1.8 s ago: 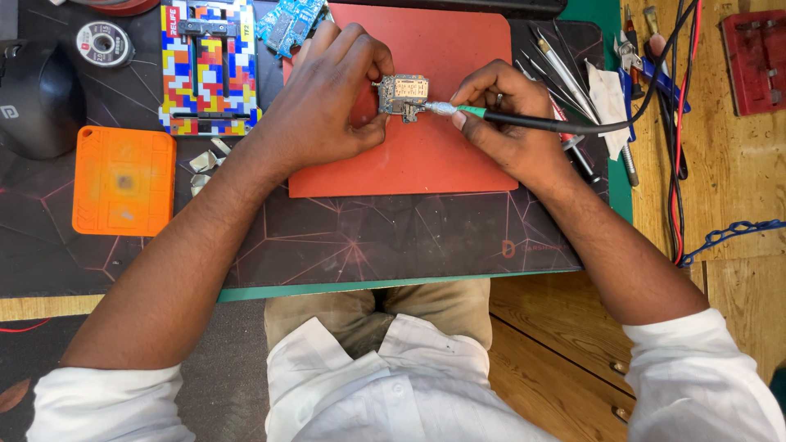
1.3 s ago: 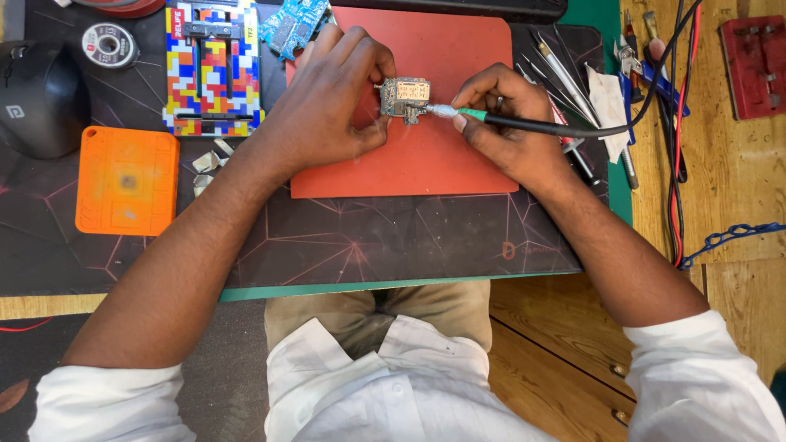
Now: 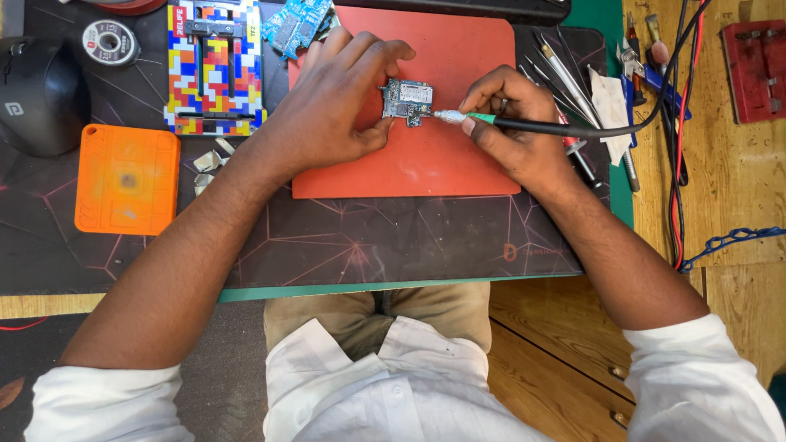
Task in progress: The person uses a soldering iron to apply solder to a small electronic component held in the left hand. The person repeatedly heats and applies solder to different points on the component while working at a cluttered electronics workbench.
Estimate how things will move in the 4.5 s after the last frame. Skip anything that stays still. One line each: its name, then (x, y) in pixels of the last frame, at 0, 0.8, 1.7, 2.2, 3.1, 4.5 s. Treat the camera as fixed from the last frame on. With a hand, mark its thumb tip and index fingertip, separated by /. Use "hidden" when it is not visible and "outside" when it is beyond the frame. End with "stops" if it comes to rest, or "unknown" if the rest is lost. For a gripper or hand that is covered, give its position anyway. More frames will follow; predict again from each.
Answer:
soldering iron with green collar and black cord: (505, 122) (501, 120) (500, 121) (501, 120) (526, 100) hidden
small circuit board with metal shield: (408, 101) (406, 96) (407, 97) (406, 98) (406, 101) (413, 128)
left hand: (386, 126)/(408, 55) (387, 125)/(413, 57) (386, 126)/(407, 65) (385, 126)/(406, 66) (381, 124)/(407, 53) (391, 162)/(415, 84)
right hand: (469, 125)/(473, 109) (463, 122)/(470, 106) (463, 124)/(469, 106) (465, 122)/(471, 106) (492, 94)/(502, 78) outside

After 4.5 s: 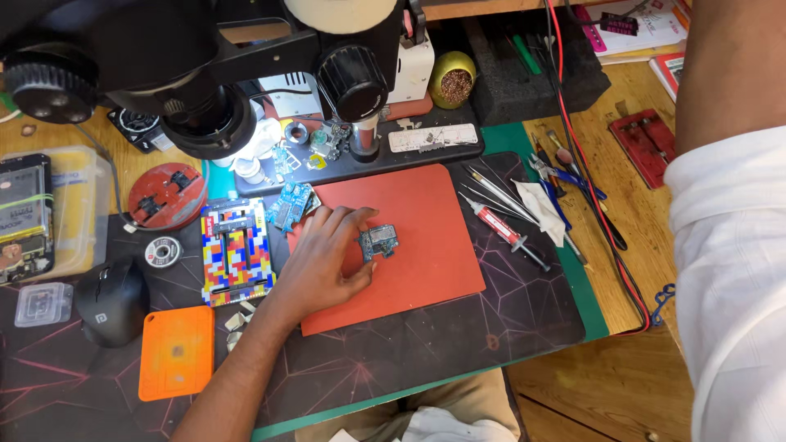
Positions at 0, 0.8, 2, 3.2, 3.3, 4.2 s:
left hand: (369, 268)/(372, 213) (375, 262)/(374, 209) (371, 252)/(374, 205) (373, 255)/(375, 204) (369, 256)/(376, 204) (379, 252)/(377, 214)
right hand: (563, 23)/(571, 12) outside (571, 142)/(574, 137) (459, 208)/(445, 194) (443, 226)/(425, 208) (423, 215)/(417, 200)

